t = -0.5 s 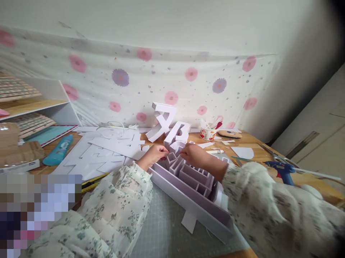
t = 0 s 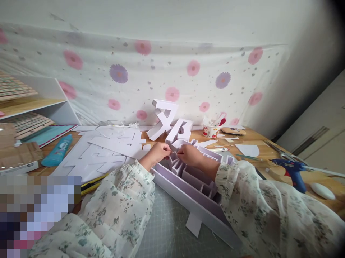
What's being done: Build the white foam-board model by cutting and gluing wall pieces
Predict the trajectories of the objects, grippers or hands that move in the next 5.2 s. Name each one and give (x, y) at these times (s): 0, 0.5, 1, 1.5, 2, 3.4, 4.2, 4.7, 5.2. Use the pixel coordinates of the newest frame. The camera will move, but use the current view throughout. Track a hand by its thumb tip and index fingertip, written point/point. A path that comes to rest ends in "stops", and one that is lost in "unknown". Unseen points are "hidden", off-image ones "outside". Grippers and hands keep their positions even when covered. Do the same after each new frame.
left hand: (174, 149)/(171, 154) (174, 152)/(169, 154) (169, 149)/(170, 150) (171, 154)/(177, 153) unknown
right hand: (172, 155)/(173, 153) (173, 156)/(174, 153) (237, 168)/(225, 165) unknown

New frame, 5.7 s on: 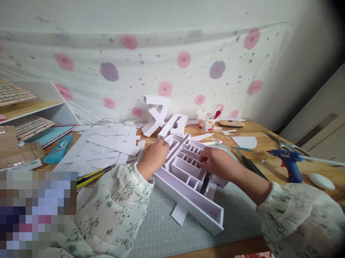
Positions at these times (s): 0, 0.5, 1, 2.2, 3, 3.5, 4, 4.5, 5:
right hand: (203, 163)/(203, 165) (202, 159)/(200, 161) (201, 159)/(199, 158) (204, 158)/(201, 161) stops

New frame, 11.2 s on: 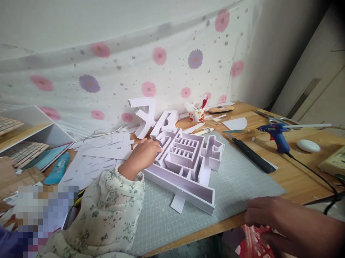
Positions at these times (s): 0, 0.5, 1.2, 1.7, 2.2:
left hand: (153, 154)/(161, 158) (177, 156)/(179, 147) (194, 179)/(190, 154) (200, 163)/(193, 144) (198, 171)/(193, 146)

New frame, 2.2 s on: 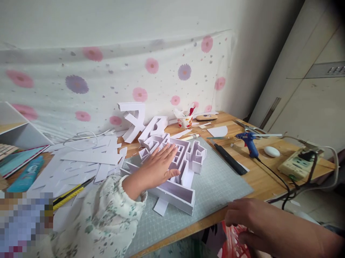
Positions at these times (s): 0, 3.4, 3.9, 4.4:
long white foam-board strip: (91, 156) hidden (58, 164) hidden

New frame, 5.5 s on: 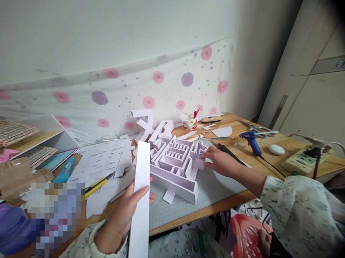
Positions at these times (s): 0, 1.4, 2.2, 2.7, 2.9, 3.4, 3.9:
long white foam-board strip: (141, 204) (150, 195) (147, 199) (145, 199) (145, 200) (148, 195) (148, 195)
left hand: (152, 185)/(148, 177) (164, 188)/(168, 176) (167, 188)/(177, 176) (166, 181)/(175, 177) (164, 179)/(173, 175) stops
right hand: (205, 164)/(201, 160) (197, 163)/(188, 156) (195, 159)/(192, 161) (195, 160)/(191, 160) (209, 149)/(206, 150) (232, 159)/(227, 151) (232, 149)/(224, 146)

